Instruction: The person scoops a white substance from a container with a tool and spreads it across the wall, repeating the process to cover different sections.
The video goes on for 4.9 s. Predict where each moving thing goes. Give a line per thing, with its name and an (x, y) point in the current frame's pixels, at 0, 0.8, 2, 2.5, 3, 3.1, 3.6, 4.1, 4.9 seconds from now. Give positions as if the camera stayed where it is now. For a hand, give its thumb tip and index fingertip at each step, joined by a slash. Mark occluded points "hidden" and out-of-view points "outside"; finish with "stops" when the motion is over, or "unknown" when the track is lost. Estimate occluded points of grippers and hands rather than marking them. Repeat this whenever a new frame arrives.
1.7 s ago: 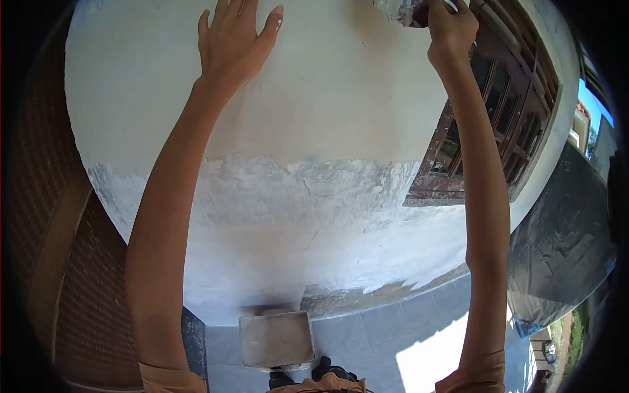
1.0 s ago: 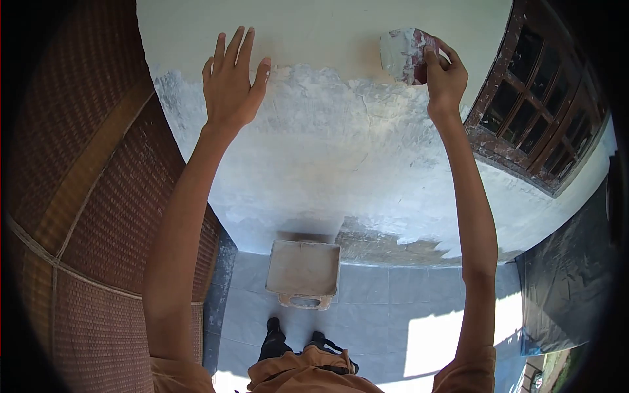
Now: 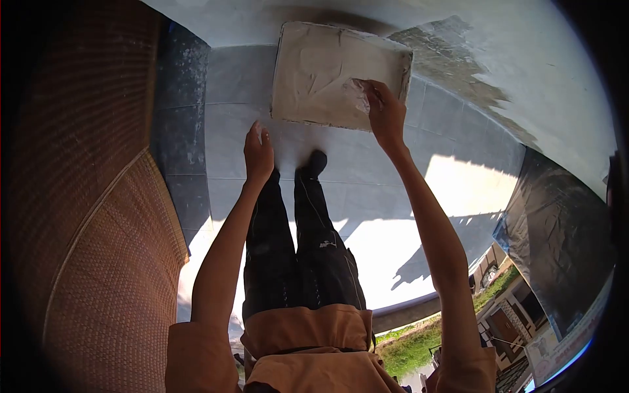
red plaster-covered scraper: (358, 95) (294, 107) (269, 127) (276, 114) (360, 34) outside hidden hidden hidden
left hand: (265, 128)/(255, 119) (266, 127)/(258, 120) (250, 139)/(245, 129) (251, 142)/(248, 131) (209, 65)/(212, 46) (188, 14)/outside unknown
right hand: (369, 90)/(370, 82) (303, 102)/(297, 98) (286, 125)/(270, 116) (285, 100)/(276, 91) (411, 33)/(393, 16) (477, 8)/outside unknown

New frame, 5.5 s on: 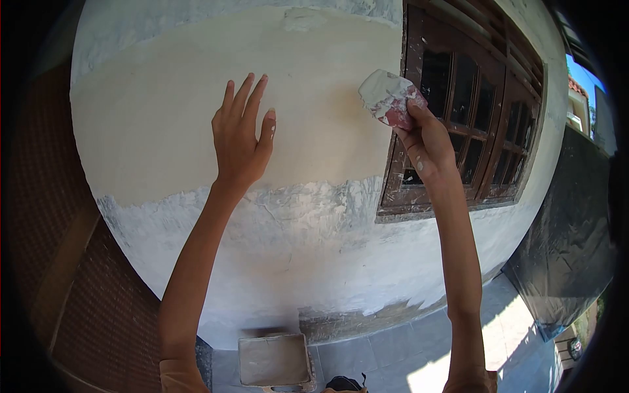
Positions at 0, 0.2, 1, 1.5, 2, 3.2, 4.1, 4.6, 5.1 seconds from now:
red plaster-covered scraper: (392, 99) (352, 42) (293, 29) (316, 20) (339, 7) (300, 11) (327, 9) (302, 19) (314, 14)
left hand: (269, 112)/(265, 80) (258, 92)/(252, 64) (225, 77)/(223, 57) (243, 46)/(237, 24) (251, 40)/(244, 15) (246, 43)/(244, 17) (247, 46)/(244, 18) (249, 48)/(245, 19) unknown
right hand: (411, 100)/(399, 96) (360, 48)/(362, 34) (290, 49)/(273, 37) (329, 20)/(327, 4) outside outside outside (319, 7)/outside outside

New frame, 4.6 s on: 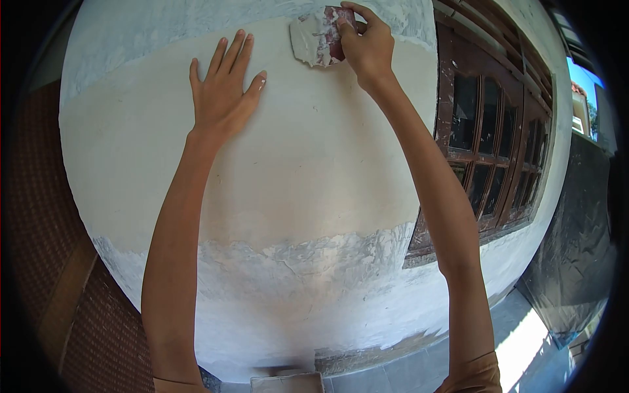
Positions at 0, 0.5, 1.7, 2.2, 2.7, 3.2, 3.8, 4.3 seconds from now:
red plaster-covered scraper: (321, 37) (336, 31) (332, 49) (362, 48) (393, 52) (376, 30) (331, 27) (363, 39)
right hand: (344, 23)/(344, 12) (353, 12)/(351, 5) (355, 31)/(355, 18) (384, 37)/(390, 24) (407, 43)/(411, 31) (399, 20)/(402, 11) (351, 10)/(353, 2) (385, 29)/(388, 16)

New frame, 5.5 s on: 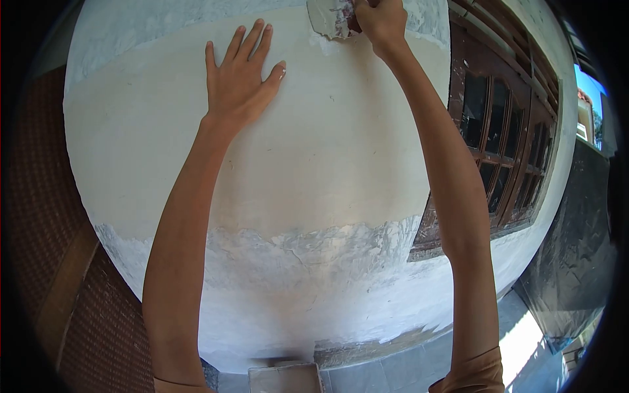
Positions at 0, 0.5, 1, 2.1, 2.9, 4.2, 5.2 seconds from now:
red plaster-covered scraper: (335, 16) (382, 21) (389, 26) (332, 34) (355, 13) (369, 8) (412, 32)
right hand: outside (403, 7)/outside (408, 13)/(409, 6) (361, 16)/(361, 5) outside outside (432, 21)/(431, 13)

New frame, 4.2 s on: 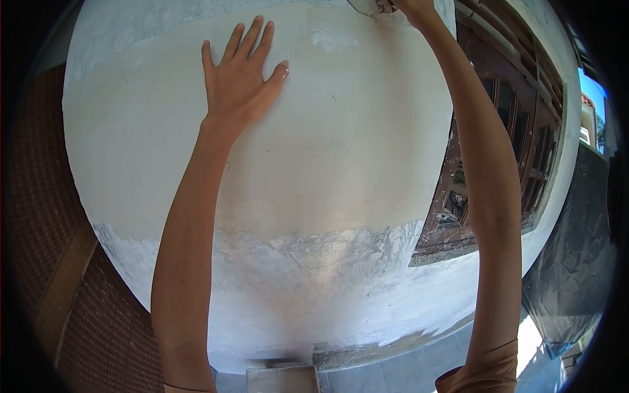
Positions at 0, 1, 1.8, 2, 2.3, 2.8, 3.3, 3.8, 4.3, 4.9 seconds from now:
red plaster-covered scraper: (374, 5) (418, 31) (368, 101) (364, 182) (337, 285) (296, 392) outside outside stops
right hand: outside (438, 20)/(438, 12) (390, 60)/(395, 52) (390, 148)/(390, 130) (356, 280)/(354, 259) (299, 390)/(305, 382) outside outside stops

